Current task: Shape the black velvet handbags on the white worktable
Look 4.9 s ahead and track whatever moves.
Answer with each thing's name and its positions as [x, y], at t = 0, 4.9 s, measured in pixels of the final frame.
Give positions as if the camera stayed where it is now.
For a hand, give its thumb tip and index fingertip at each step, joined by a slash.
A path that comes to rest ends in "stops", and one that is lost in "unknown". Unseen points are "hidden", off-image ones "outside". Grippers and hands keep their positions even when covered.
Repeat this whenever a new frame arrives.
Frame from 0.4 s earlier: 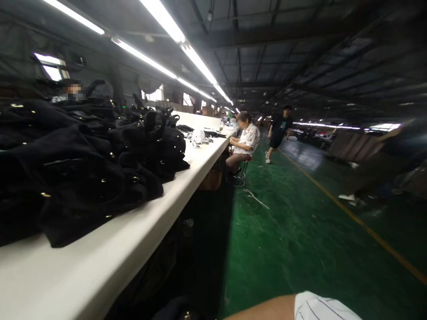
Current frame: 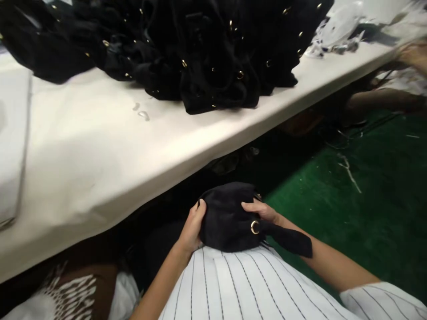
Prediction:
black velvet handbag with gold rings: [230, 218] [180, 149]
left hand: [200, 199]/[209, 199] [157, 172]/[175, 163]
right hand: [236, 204]/[227, 197] [179, 87]/[173, 96]

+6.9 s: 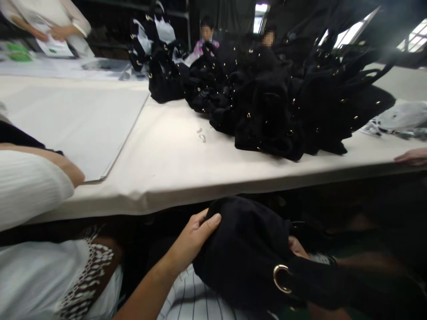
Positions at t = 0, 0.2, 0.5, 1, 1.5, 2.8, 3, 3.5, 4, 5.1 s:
black velvet handbag with gold rings: [247, 253] [234, 186] [206, 153] [197, 152] [199, 152] [193, 160] [196, 142] [191, 123] [192, 161] [191, 162]
left hand: [221, 212]/[226, 215] [201, 158]/[205, 172] [184, 145]/[181, 155] unknown

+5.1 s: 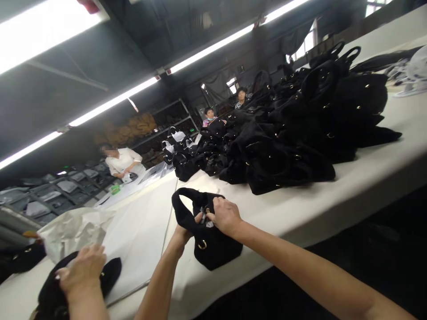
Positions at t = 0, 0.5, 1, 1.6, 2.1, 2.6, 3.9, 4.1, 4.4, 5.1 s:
black velvet handbag with gold rings: [213, 235] [216, 235] [214, 235] [215, 237] [215, 238] [214, 237] [207, 232] [212, 227] [220, 214] [222, 220]
right hand: [209, 213]/[214, 206] [211, 213]/[217, 208] [210, 215]/[215, 208] [209, 217]/[210, 213] [209, 218]/[211, 216] [210, 217]/[212, 217] [202, 256]/[222, 215] [208, 248]/[224, 214] [238, 206]/[235, 196] [247, 191]/[241, 188]

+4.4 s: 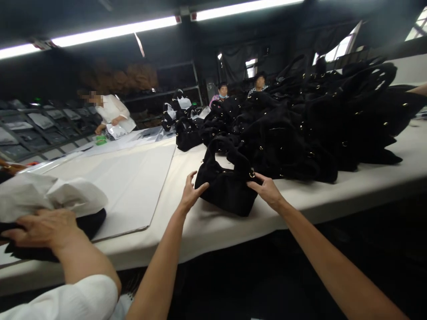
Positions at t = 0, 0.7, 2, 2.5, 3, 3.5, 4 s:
black velvet handbag with gold rings: [225, 187] [226, 191] [210, 190] [219, 191] [219, 190] [223, 188] [215, 188]
left hand: [207, 183]/[197, 173] [193, 187]/[196, 185] unknown
right hand: [247, 182]/[245, 174] [260, 171]/[251, 168] [208, 192]/[207, 185] [211, 193]/[209, 186] [205, 192]/[207, 181] [216, 187]/[220, 179] unknown

